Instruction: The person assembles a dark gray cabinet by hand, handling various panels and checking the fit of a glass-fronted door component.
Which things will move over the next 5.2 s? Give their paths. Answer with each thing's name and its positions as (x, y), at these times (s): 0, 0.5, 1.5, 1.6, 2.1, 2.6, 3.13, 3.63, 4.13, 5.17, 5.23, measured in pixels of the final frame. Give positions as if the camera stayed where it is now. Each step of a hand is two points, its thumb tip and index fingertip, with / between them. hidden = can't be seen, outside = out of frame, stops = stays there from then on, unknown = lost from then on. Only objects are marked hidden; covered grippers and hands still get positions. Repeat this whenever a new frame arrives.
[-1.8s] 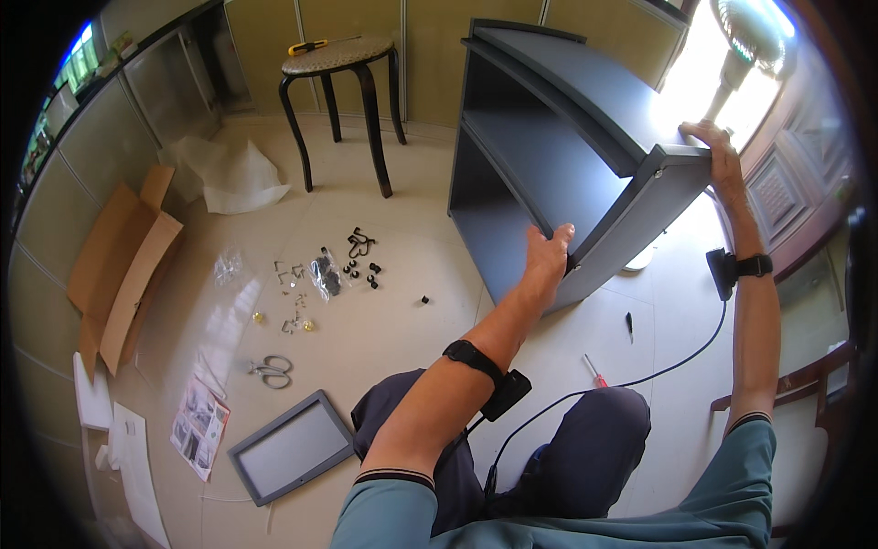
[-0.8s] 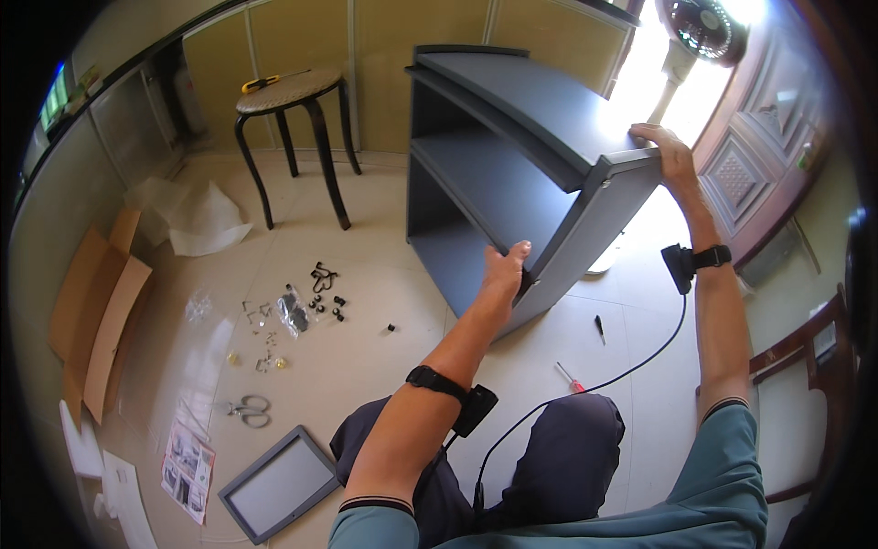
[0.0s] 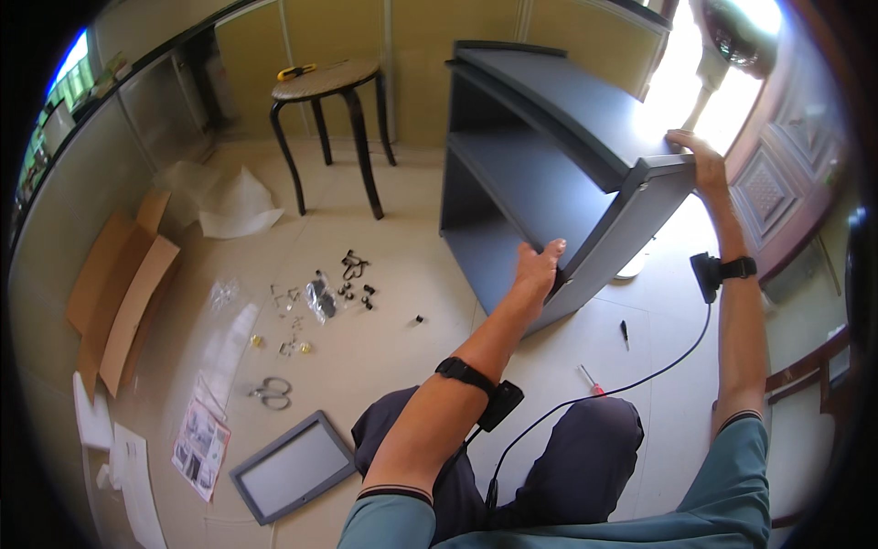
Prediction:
gray framed ribbed glass door: (491, 198) (503, 206) (503, 206) (503, 206) (503, 206) (503, 206) (503, 206) (497, 199) (492, 201) (483, 214) (482, 215)
left hand: (557, 242)/(537, 249) (427, 242)/(409, 240) (413, 254)/(389, 257) (418, 256)/(407, 253) (431, 252)/(424, 247) (431, 257)/(430, 249) (434, 256)/(433, 248) (532, 220)/(540, 229) (538, 225)/(520, 230) (478, 244)/(478, 241) (477, 245)/(477, 242)
right hand: (686, 145)/(671, 135) (699, 143)/(680, 132) (702, 143)/(683, 130) (701, 143)/(683, 131) (706, 143)/(687, 131) (690, 146)/(678, 134) (684, 148)/(677, 134) stops

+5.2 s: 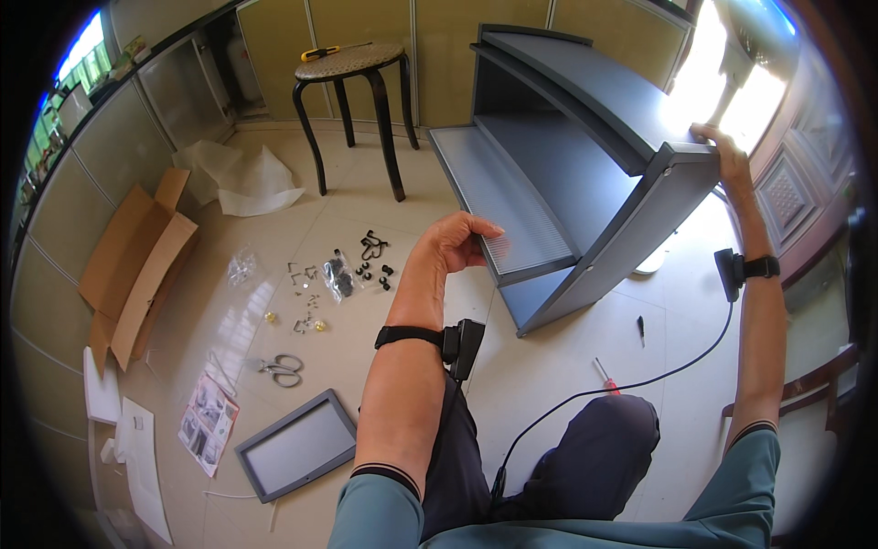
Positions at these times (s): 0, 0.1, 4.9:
left hand: (497, 229)/(497, 226) (496, 230)/(496, 227) (359, 430)/(347, 427)

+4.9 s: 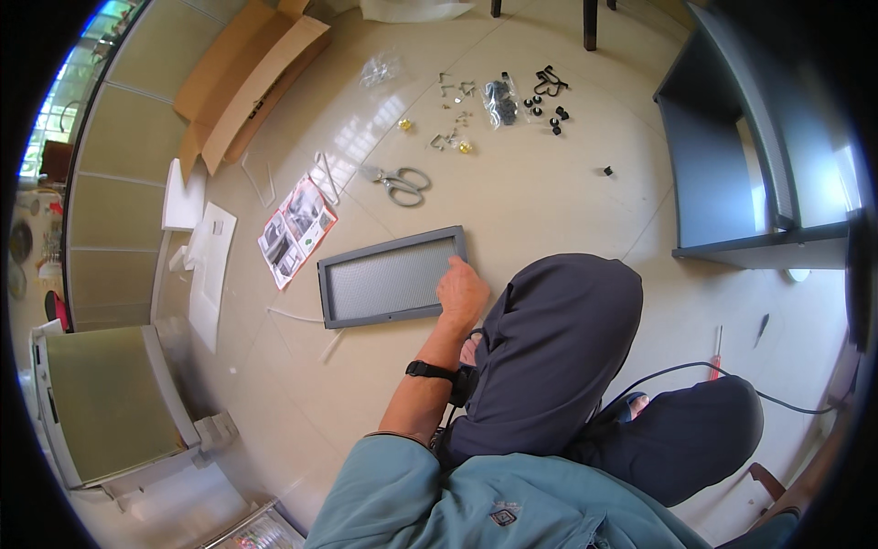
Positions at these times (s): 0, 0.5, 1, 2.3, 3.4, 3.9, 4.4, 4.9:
gray panel with ribbed glass: (392, 279) (392, 279) (387, 280) (377, 280) (546, 107) (652, 77) (696, 60) (755, 63)
left hand: (470, 278)/(458, 270) (457, 287)/(447, 276) (437, 304)/(423, 295) (344, 312)/(348, 310) (481, 71)/(478, 70) outside outside outside

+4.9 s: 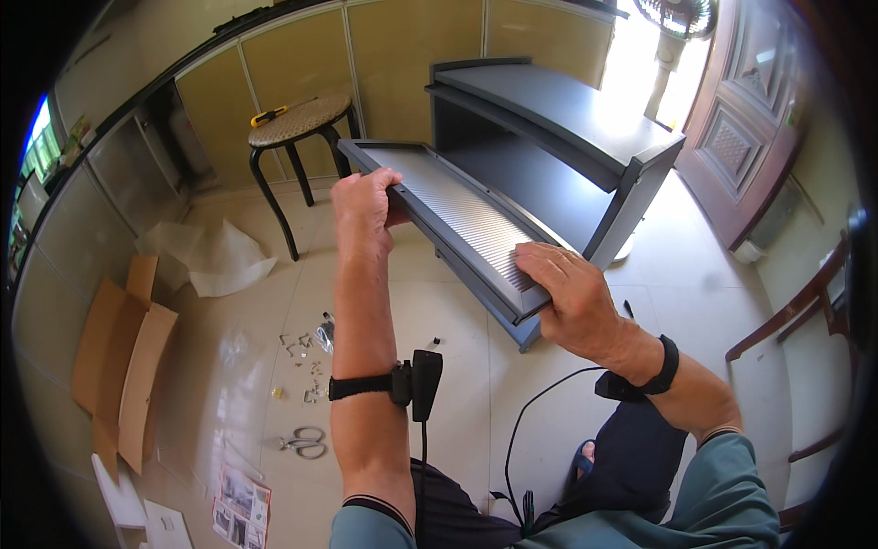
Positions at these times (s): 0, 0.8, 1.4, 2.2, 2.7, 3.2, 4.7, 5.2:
gray panel with ribbed glass: (461, 224) (507, 170) (511, 169) (514, 174) (470, 197) (398, 190) (369, 212) (374, 212)
left hand: (396, 170)/(393, 175) (505, 168)/(485, 166) (521, 175)/(487, 167) (491, 172)/(475, 196) (417, 184)/(454, 178) (375, 181)/(410, 195) (415, 178)/(430, 179) (423, 180)/(432, 180)
right hand: (541, 282)/(525, 259) (561, 231)/(565, 226) (562, 222)/(567, 217) (567, 215)/(567, 214) (531, 255)/(531, 228) (533, 315)/(526, 273) (521, 314)/(514, 289) (525, 319)/(518, 299)

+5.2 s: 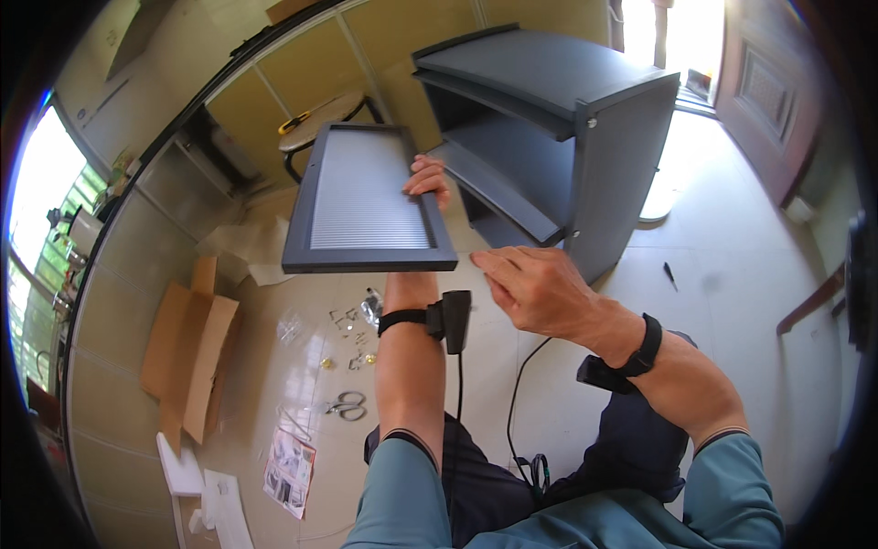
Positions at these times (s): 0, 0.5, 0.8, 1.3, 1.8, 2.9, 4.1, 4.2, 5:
gray panel with ribbed glass: (368, 196) (371, 200) (372, 201) (373, 199) (377, 200) (381, 202) (388, 201) stops
left hand: (408, 162)/(413, 161) (412, 160)/(415, 163) (418, 158)/(420, 161) (421, 160)/(419, 165) (422, 161)/(422, 168) (416, 169)/(421, 172) (423, 174)/(425, 176) (421, 172)/(423, 176) (422, 169)/(430, 174)
right hand: (497, 278)/(482, 259) (496, 282)/(489, 270) (535, 246)/(525, 223) (600, 183)/(590, 158) (604, 194)/(591, 177) (576, 219)/(560, 207) (569, 220)/(553, 208) (567, 220)/(552, 208) unknown

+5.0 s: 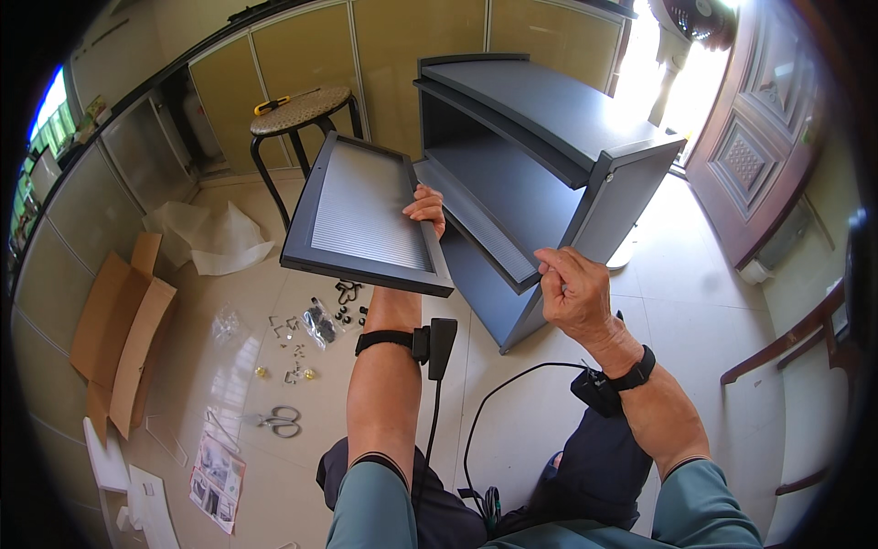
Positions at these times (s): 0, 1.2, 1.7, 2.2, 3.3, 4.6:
gray panel with ribbed glass: (366, 211) (415, 211) (416, 214) (402, 221) (410, 227) (415, 229)
dark gray rectangular frame: hidden hidden (422, 211) (431, 213) (476, 178) (465, 191)
left hand: (407, 183)/(416, 191) (423, 196)/(448, 199) (418, 193)/(452, 194) (400, 195)/(444, 184) (412, 201)/(441, 189) (417, 204)/(448, 192)

